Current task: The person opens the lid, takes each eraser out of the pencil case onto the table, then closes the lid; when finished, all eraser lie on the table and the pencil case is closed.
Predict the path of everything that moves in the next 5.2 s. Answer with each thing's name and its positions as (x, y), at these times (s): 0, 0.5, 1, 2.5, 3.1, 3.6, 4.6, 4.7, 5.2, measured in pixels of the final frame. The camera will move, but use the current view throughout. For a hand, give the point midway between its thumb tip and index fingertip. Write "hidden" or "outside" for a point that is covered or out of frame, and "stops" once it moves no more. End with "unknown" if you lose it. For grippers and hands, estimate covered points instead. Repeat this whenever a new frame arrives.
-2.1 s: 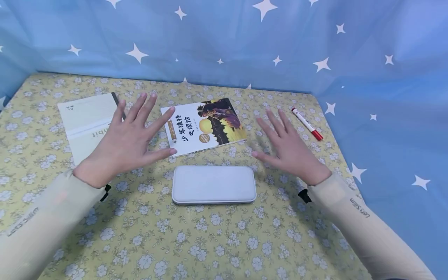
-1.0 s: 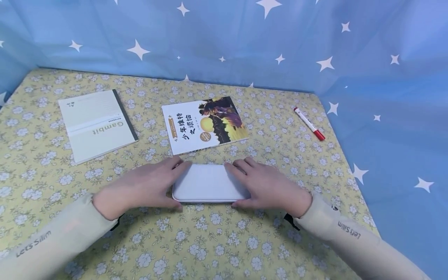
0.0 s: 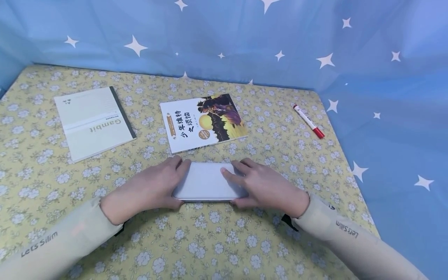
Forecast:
white plastic pencil case: (211, 181) (209, 181) (210, 182) (213, 176) (214, 168) stops
left hand: (190, 184) (191, 183) (191, 184) (182, 174) stops
right hand: (232, 187) (232, 187) (233, 187) (252, 157) (258, 140) (255, 138) (244, 169) (244, 172) (243, 175)

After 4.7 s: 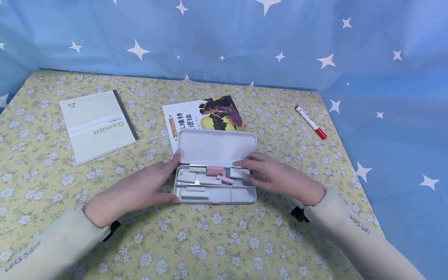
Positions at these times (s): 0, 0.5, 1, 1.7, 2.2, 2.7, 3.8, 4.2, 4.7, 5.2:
white eraser: (239, 173) (239, 175) (239, 175) (241, 168) (252, 162) (272, 153) (275, 144) stops
right hand: (246, 173) (245, 175) (244, 176) (247, 170) (258, 165) (276, 154) (279, 146) (279, 148) (278, 145) (277, 139)

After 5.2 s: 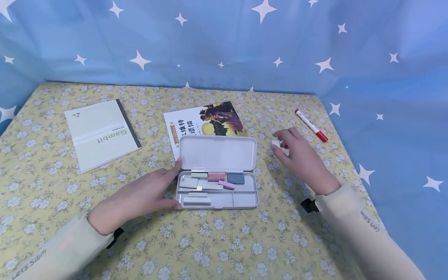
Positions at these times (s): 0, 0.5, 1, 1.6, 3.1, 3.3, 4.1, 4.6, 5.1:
light purple-pink eraser: (226, 185) (226, 185) hidden hidden (280, 149) (286, 148) (291, 150) stops
right hand: (277, 142) (235, 183) (229, 187) (227, 184) (288, 149) (294, 149) (299, 150) stops

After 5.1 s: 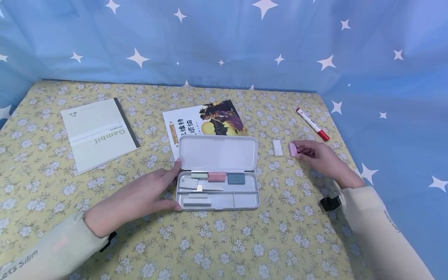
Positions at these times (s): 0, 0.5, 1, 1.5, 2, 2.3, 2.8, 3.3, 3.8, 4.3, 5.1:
salmon pink eraser: (217, 177) (217, 177) (217, 177) (217, 177) (215, 177) hidden hidden hidden (239, 163) (280, 149) (307, 150)
right hand: (299, 148) (301, 143) (265, 152) (228, 171) (219, 178) (218, 179) (219, 180) (221, 179) (247, 163) (288, 149) (313, 149)

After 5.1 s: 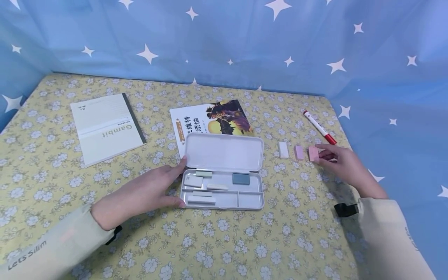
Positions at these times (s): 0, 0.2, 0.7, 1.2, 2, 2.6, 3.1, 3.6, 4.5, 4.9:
white eraser: (217, 186) (217, 186) (217, 186) (217, 186) (217, 186) (217, 186) (216, 186) (216, 187) (243, 171) (269, 164)
right hand: (320, 153) (319, 153) (319, 154) (321, 153) (274, 155) (225, 186) (218, 189) (219, 190) (248, 167) (276, 160)

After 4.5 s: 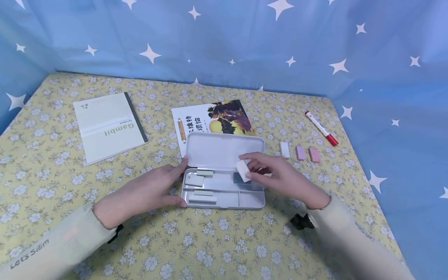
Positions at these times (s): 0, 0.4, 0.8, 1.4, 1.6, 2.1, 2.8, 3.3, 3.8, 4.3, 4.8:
white eraser: (244, 170) (270, 164) (299, 160) (330, 156) stops
right hand: (249, 167) (277, 160) (307, 156) (339, 153) (339, 155) (337, 155) (336, 155) (336, 155) (324, 149) (262, 172) (248, 183)

